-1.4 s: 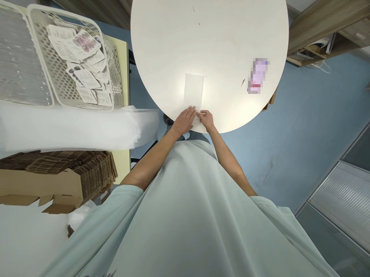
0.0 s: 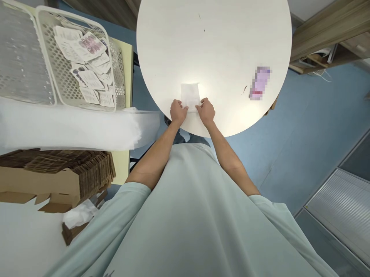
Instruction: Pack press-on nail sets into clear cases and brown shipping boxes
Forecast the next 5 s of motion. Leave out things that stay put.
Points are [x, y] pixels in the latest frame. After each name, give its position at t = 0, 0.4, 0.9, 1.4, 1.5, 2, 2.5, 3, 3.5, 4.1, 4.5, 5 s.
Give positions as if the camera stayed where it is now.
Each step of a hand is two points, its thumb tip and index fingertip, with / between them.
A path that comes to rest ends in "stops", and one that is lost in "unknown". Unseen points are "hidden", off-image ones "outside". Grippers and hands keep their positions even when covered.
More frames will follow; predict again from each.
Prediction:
white foam-wrapped nail case: [190, 99] [191, 99] [191, 112] [192, 106] [192, 105] [189, 104] [191, 110] [175, 102] [167, 101] stops
brown cardboard shipping box: [38, 189] [38, 189] [38, 189] [38, 189] [38, 189] [38, 189] [38, 189] [38, 189] [38, 189] [38, 189] [38, 189] [27, 185]
left hand: [186, 108]/[183, 102] [189, 106]/[193, 99] [189, 125]/[191, 112] [189, 108]/[187, 107] [188, 107]/[187, 107] [185, 109]/[184, 105] [189, 116]/[186, 112] [168, 109]/[171, 103] [161, 110]/[162, 104] [162, 134]/[162, 128] [132, 156]/[130, 151] [84, 182]/[83, 179]
right hand: [197, 105]/[199, 103] [194, 108]/[190, 101] [193, 125]/[191, 115] [195, 107]/[196, 105] [195, 106]/[197, 105] [192, 105]/[190, 100] [193, 116]/[196, 116] [178, 109]/[181, 109] [176, 108]/[178, 107] [187, 125]/[187, 124] [170, 134]/[170, 132] [128, 166]/[130, 163]

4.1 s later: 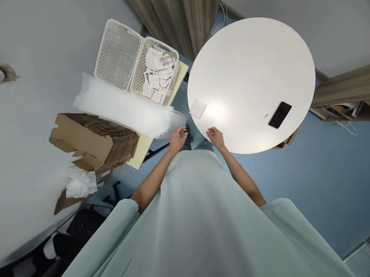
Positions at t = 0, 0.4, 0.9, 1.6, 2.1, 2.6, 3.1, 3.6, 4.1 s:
brown cardboard shipping box: [80, 142] [80, 142] [77, 140] [80, 139] [44, 144] [97, 111] [229, 118] [239, 111] [231, 113]
left hand: [185, 133]/[186, 128] [157, 142]/[157, 137] [112, 152]/[112, 149] [108, 150]/[113, 149] [51, 167]/[55, 155] [91, 152]/[112, 136] [221, 126]/[233, 121] [225, 130]/[232, 130] [221, 134]/[227, 134]
right hand: [207, 132]/[207, 131] [193, 133]/[193, 132] [152, 148]/[154, 147] [123, 150]/[118, 143] [126, 154]/[121, 145] [136, 158]/[160, 147] [253, 130]/[253, 133] [255, 129]/[256, 130] [275, 111]/[275, 108]

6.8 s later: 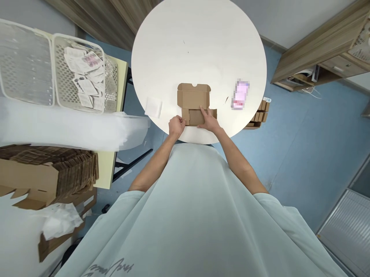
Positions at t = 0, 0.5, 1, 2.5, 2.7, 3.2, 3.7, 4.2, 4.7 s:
white foam-wrapped nail case: [153, 107] [153, 107] [153, 107] [153, 108] [154, 108] [162, 109] [194, 115] [195, 116] [195, 120]
left hand: [184, 120]/[183, 121] [183, 120]/[182, 121] [182, 120]/[182, 121] [154, 112]/[144, 105] [154, 113]/[146, 108] [161, 113]/[157, 109] [189, 114]/[192, 110] [191, 113]/[187, 109] [192, 119]/[192, 118]
right hand: [197, 128]/[200, 106] [200, 122]/[204, 105] [213, 120]/[213, 123] [212, 119]/[214, 125] [212, 119]/[213, 125] [204, 119]/[204, 121] [195, 117]/[195, 109] [198, 116]/[200, 109] [199, 122]/[199, 119]

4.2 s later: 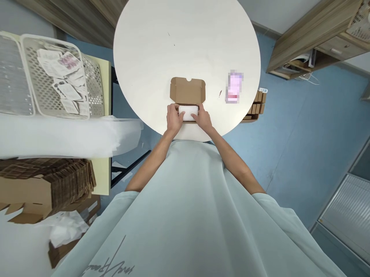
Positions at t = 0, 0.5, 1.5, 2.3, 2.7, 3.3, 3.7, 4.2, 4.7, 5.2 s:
brown cardboard shipping box: [188, 101] [188, 101] [189, 99] [192, 112] [192, 114] [193, 118] [193, 118] [192, 115] [191, 114] [194, 119]
left hand: [185, 111]/[180, 107] [186, 117]/[186, 116] [180, 90]/[172, 78] [183, 115]/[183, 103] [179, 125]/[180, 116] [180, 129]/[183, 124] [181, 129]/[182, 122] [181, 128]/[182, 120] [183, 126]/[181, 118] [181, 120]/[181, 118]
right hand: [192, 113]/[193, 106] [194, 120]/[193, 116] [197, 89]/[204, 79] [202, 117]/[201, 104] [205, 126]/[204, 118] [204, 130]/[202, 126] [206, 129]/[205, 125] [206, 125]/[206, 120] [202, 122]/[203, 114] [205, 116]/[206, 115]

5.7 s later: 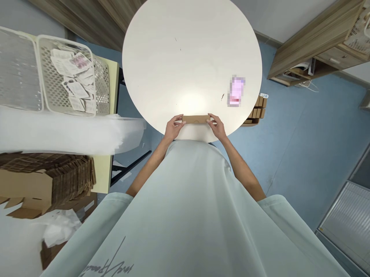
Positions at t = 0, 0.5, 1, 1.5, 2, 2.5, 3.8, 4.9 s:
brown cardboard shipping box: [195, 119] [196, 119] [198, 125] [203, 129] [209, 150] [237, 158] [264, 133] [240, 121]
left hand: [186, 121]/[183, 115] [186, 121]/[183, 115] [191, 135]/[188, 130] [193, 135]/[190, 129] [199, 157]/[196, 147] [226, 161]/[221, 153] [263, 136]/[256, 133] unknown
right hand: [207, 118]/[207, 114] [207, 117]/[207, 114] [209, 131]/[208, 127] [213, 135]/[214, 134] [221, 160]/[224, 154] [249, 170]/[248, 164] [268, 134]/[267, 137] [243, 120]/[243, 123]

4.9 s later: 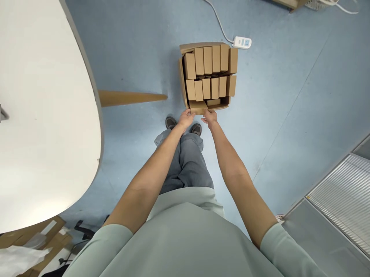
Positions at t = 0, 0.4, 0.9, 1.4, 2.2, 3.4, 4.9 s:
right hand: [202, 106]/[204, 110] [203, 127]/[206, 129] [215, 193]/[217, 187] unknown

